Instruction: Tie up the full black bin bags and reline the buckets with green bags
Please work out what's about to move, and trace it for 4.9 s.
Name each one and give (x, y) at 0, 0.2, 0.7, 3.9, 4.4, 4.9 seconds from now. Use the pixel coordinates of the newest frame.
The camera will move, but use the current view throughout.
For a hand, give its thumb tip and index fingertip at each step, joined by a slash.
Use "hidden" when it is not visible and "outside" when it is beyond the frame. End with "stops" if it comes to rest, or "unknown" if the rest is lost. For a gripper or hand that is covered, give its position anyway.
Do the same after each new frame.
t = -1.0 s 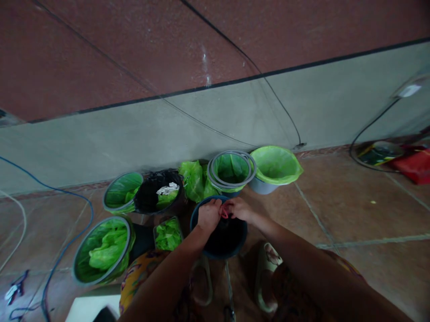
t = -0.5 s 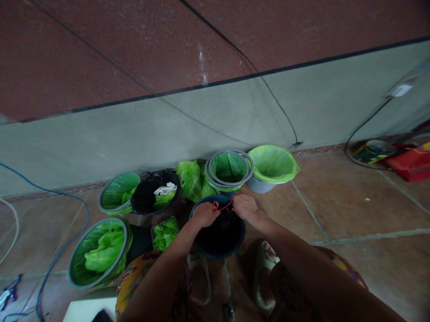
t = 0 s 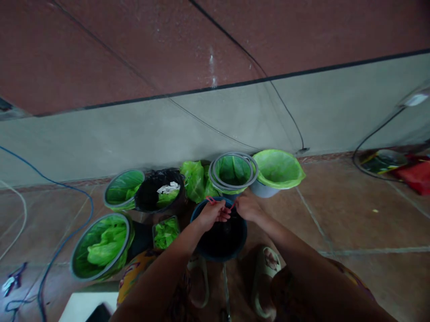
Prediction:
black bin bag with red drawstring: (221, 231) (221, 230) (221, 232) (220, 235) (207, 196) (187, 170)
left hand: (227, 201)/(227, 210) (229, 207)/(227, 207) (226, 205)/(229, 212) (220, 242)/(219, 221) (185, 193)/(175, 179) (182, 197)/(182, 194)

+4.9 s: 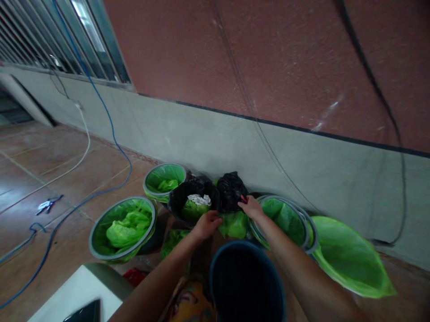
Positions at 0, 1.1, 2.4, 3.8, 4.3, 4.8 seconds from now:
black bin bag with red drawstring: (232, 191) (226, 200) stops
green bin bag: (175, 241) (175, 241) (175, 241) (172, 256) (166, 267) (170, 256)
left hand: (221, 223)/(220, 217) (196, 236)/(194, 238) (173, 219)/(180, 229) (180, 273)/(179, 264) (174, 252)/(180, 251) unknown
right hand: (240, 199)/(242, 195) (224, 206)/(230, 196) (227, 211)/(233, 203) (224, 310)/(225, 309) (193, 260)/(194, 247) (186, 233)/(188, 231)

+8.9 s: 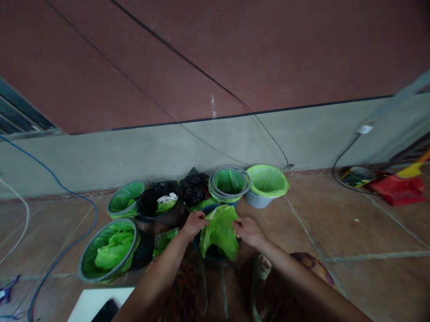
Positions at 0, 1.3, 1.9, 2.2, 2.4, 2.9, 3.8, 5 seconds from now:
green bin bag: (220, 232) (222, 243) (221, 248) (221, 242) (232, 226) (237, 235) (233, 228) (223, 237)
left hand: (210, 224)/(205, 223) (186, 217)/(190, 212) (194, 211)/(198, 206) (193, 212)/(197, 208) (197, 222)/(201, 213) (225, 211)/(225, 203) (205, 203)/(207, 200) (194, 208)/(198, 203)

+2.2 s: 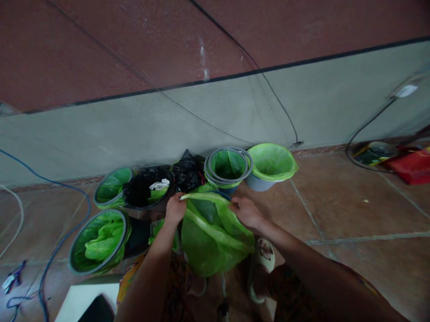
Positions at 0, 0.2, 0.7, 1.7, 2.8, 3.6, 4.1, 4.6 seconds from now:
green bin bag: (215, 235) (228, 218) (234, 230) (229, 221) (217, 230) stops
left hand: (183, 203)/(188, 197) (188, 213)/(193, 203) (219, 202)/(219, 192) (195, 193)/(199, 189) (183, 198)/(188, 192) (190, 207)/(197, 201) (200, 206)/(206, 202) (204, 200)/(210, 200)
right hand: (231, 206)/(231, 211) (248, 184)/(244, 183) (224, 193)/(223, 194) (231, 194)/(231, 181) unknown

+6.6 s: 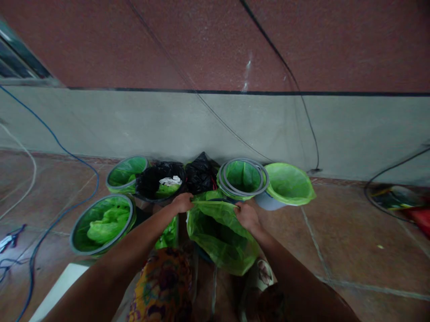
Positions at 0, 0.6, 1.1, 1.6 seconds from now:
left hand: (194, 207)/(195, 204) (209, 199)/(205, 206) unknown
right hand: (236, 210)/(235, 212) (234, 200)/(234, 205) unknown

